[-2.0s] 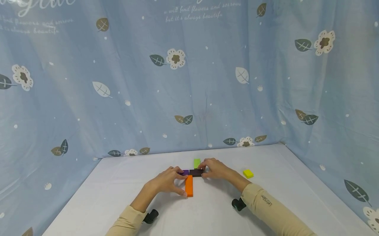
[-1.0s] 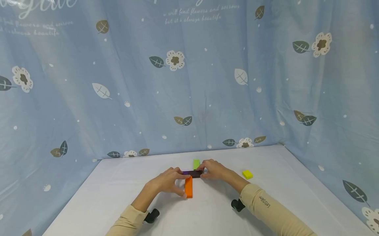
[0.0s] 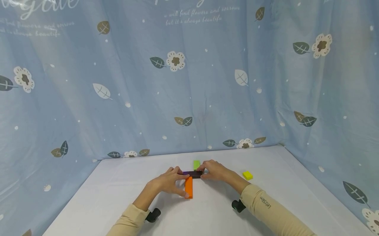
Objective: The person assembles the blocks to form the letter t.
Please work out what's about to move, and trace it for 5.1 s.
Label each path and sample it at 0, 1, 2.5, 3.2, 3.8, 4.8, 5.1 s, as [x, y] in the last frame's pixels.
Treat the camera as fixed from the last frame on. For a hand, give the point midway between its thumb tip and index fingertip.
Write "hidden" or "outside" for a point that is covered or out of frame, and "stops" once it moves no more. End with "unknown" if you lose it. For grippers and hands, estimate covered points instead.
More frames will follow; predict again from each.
right hand: [198, 177] [198, 167] [196, 166] stops

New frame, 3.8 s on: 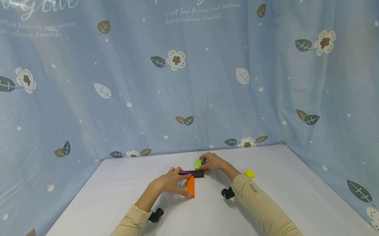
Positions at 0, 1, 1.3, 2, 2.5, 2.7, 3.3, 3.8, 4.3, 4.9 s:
light lime green block: [198, 164] [198, 162] [198, 162] [196, 161] [194, 162] [193, 163] [191, 164] stops
right hand: [197, 166] [198, 165] [197, 164] [195, 163] [193, 164] [192, 164] [190, 166] stops

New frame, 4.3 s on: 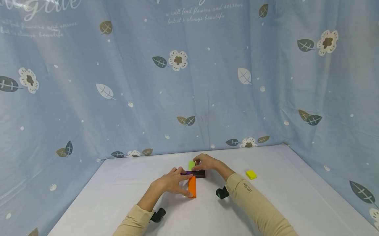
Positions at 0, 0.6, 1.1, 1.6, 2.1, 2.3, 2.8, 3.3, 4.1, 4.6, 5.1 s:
right hand: [191, 167] [191, 167] [191, 167] [191, 167] [191, 167] [191, 167] [191, 167] [193, 164] [205, 160] [217, 162] [228, 165]

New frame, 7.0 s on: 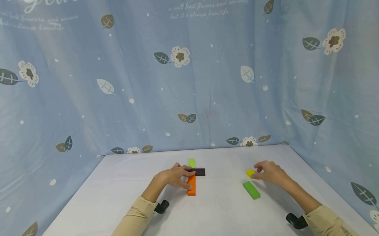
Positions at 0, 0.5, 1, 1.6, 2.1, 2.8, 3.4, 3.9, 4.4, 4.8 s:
small yellow block: [251, 173] [251, 173] [251, 173] [250, 173] [250, 173] [249, 172] [247, 171] [245, 171] [241, 172] [237, 172]
right hand: [254, 175] [253, 177] [253, 177] [253, 177] [253, 176] [252, 176] [249, 175] [246, 175] [242, 175] [239, 176]

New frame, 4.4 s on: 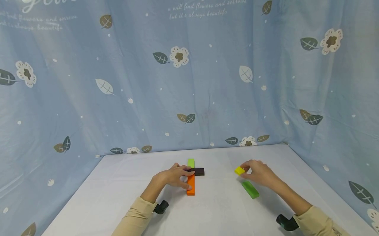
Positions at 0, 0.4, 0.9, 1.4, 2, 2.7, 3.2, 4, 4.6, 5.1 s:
small yellow block: [240, 171] [236, 172] [231, 174] [226, 176] [221, 180] [213, 186] [209, 189] [204, 194] [200, 196] [198, 198]
right hand: [241, 175] [238, 176] [232, 177] [227, 179] [222, 184] [214, 190] [209, 194] [204, 198] [200, 201] [198, 202]

